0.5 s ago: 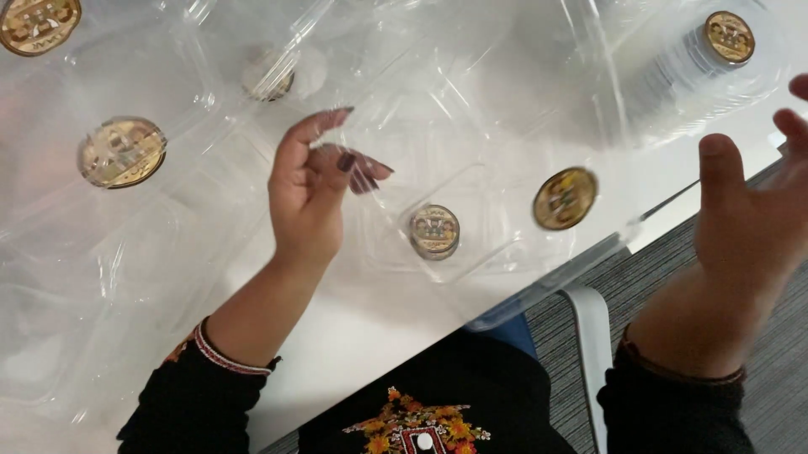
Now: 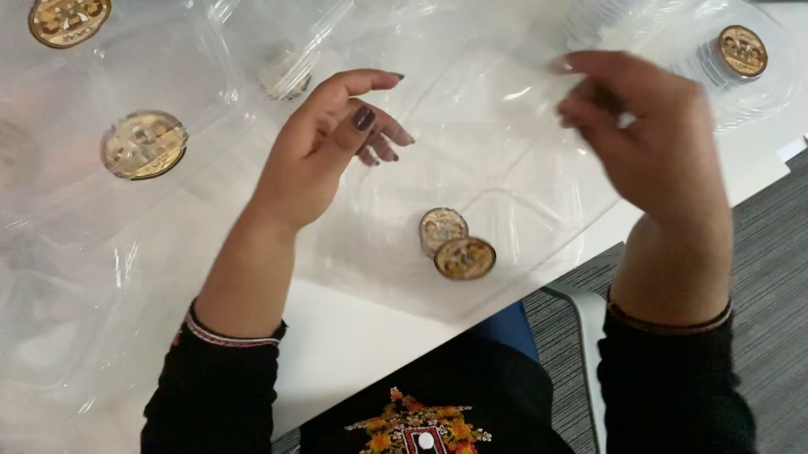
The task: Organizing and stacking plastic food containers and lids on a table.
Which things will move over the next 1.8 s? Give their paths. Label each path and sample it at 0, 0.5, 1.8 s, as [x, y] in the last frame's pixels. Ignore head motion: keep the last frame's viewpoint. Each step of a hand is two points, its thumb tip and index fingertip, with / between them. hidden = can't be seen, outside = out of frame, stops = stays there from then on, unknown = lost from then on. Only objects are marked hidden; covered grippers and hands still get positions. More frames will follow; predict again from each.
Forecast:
clear plastic lid with round gold sticker: [467, 189] [513, 233] [484, 201]
left hand: [373, 123]/[391, 94] [404, 250]/[403, 221] [397, 188]/[382, 157]
right hand: [583, 95]/[579, 63] [643, 205]/[634, 190] [578, 192]/[590, 173]

